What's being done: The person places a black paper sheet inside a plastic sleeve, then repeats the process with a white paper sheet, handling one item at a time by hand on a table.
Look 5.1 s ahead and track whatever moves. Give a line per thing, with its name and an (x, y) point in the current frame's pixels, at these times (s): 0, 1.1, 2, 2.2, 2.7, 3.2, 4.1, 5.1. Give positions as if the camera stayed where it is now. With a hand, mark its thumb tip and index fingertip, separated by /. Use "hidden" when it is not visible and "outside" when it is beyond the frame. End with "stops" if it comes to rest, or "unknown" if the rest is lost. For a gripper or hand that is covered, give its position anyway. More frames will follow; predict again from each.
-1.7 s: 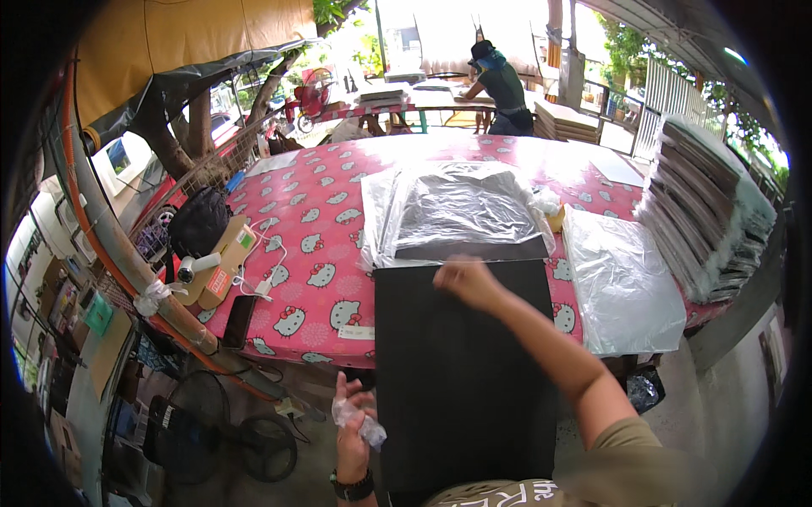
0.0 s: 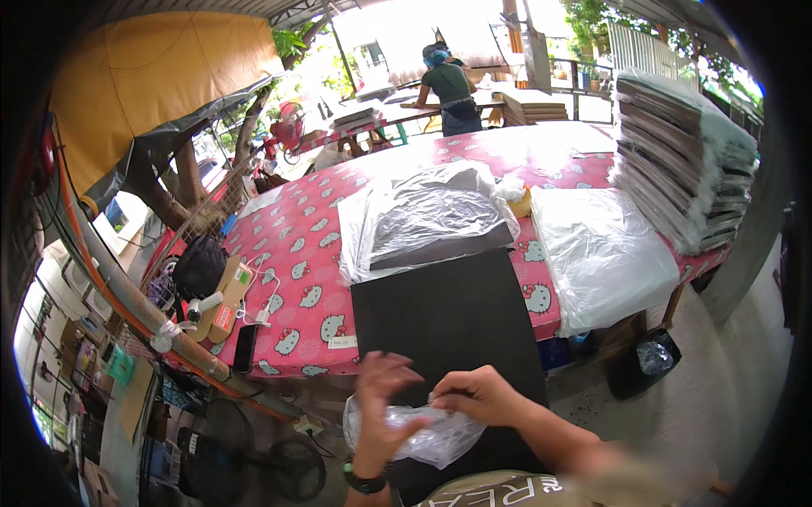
black paper sheet: (450, 355) (450, 355) (450, 355) (446, 362) (446, 368) (437, 366) (445, 374) (445, 371)
clear plastic sleeve: (425, 433) (425, 440) (434, 297) (434, 303) (438, 287) (424, 274) (430, 273) (440, 341)
left hand: (422, 416)/(401, 382) (276, 399)/(298, 385) (344, 297)/(343, 283) (347, 302)/(347, 283) (313, 288)/(323, 279) (314, 321)/(323, 312) (317, 293)/(325, 288) (362, 433)/(360, 424)
right hand: (448, 391)/(448, 388) (574, 452)/(535, 459) (507, 255)/(500, 241) (513, 256)/(505, 240) (540, 238)/(534, 236) (540, 273)/(529, 267) (544, 271)/(541, 269) (561, 379)/(564, 378)

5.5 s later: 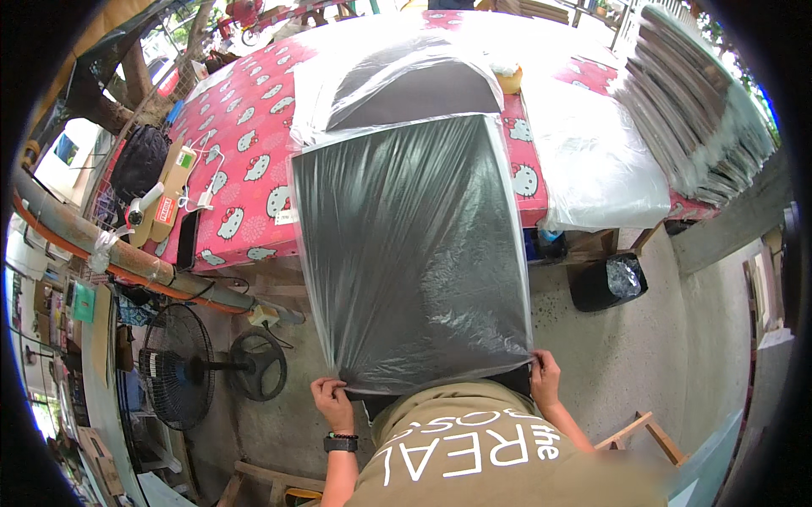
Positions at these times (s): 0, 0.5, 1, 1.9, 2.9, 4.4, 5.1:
black paper sheet: (412, 260) (433, 239) (535, 190) (407, 79) (396, 80) stops
clear plastic sleeve: (412, 256) (432, 239) (528, 191) (402, 82) (396, 77) stops
clear plastic sleeve: (594, 158) (594, 158) (594, 158) (594, 158) (610, 138) (482, 229) (403, 289)
left hand: (336, 388)/(340, 384) (349, 377)/(344, 386) (480, 397)/(490, 393) (404, 332)/(407, 322) (402, 319)/(402, 309) (403, 288)/(406, 273) (330, 302)/(327, 291)
right hand: (537, 358)/(536, 352) (573, 328)/(565, 320) (670, 262)/(683, 244) (397, 38)/(375, 35) (575, 181)/(576, 180) (513, 236)/(507, 194) (485, 250)/(477, 234)

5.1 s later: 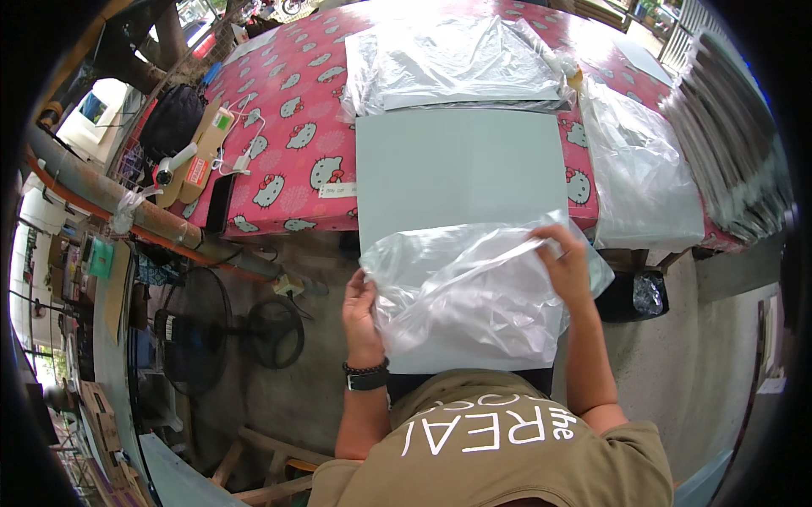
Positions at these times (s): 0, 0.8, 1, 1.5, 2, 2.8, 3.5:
clear plastic sleeve: (469, 289) (519, 297) (521, 297) (520, 309) (527, 308) (527, 283) (533, 341)
left hand: (372, 285)/(368, 273) (472, 247)/(473, 243) (478, 244)/(480, 239) (467, 238)/(469, 230) (455, 245)/(470, 241) (270, 324)/(268, 316) (425, 315)/(439, 302)
right hand: (536, 253)/(532, 236) (507, 217)/(498, 203) (490, 235)/(493, 239) (484, 236)/(492, 242) (481, 247)/(488, 250) (679, 252)/(677, 242) (538, 324)/(532, 317)

